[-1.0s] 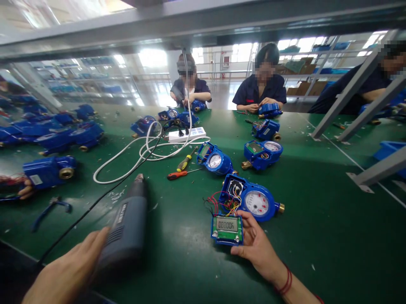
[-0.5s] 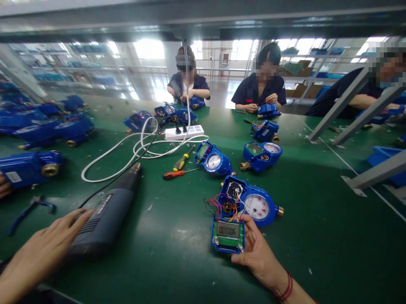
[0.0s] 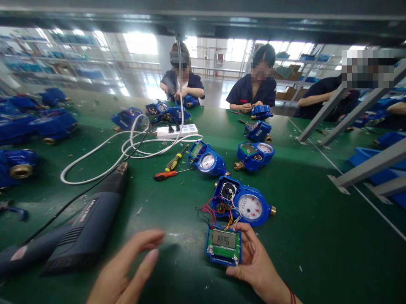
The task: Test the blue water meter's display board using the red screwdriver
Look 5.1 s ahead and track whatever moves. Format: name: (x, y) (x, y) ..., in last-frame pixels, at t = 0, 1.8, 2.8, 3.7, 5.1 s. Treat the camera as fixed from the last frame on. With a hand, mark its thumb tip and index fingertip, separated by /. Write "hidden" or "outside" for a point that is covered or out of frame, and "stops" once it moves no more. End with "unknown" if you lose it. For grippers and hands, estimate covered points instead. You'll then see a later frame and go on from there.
LCD display board in blue casing: (224, 245) (224, 246) (223, 249) (225, 246) (228, 256)
red screwdriver: (169, 175) (169, 175) (169, 175) (169, 175) (175, 190)
left hand: (148, 252)/(153, 234) (212, 218)/(217, 227) (216, 231)/(215, 232) (212, 220)/(216, 227) (175, 198)/(169, 198)
right hand: (231, 278)/(236, 229) (231, 276)/(234, 232) (231, 279)/(231, 232) (229, 272)/(234, 233) (231, 281)/(234, 240)

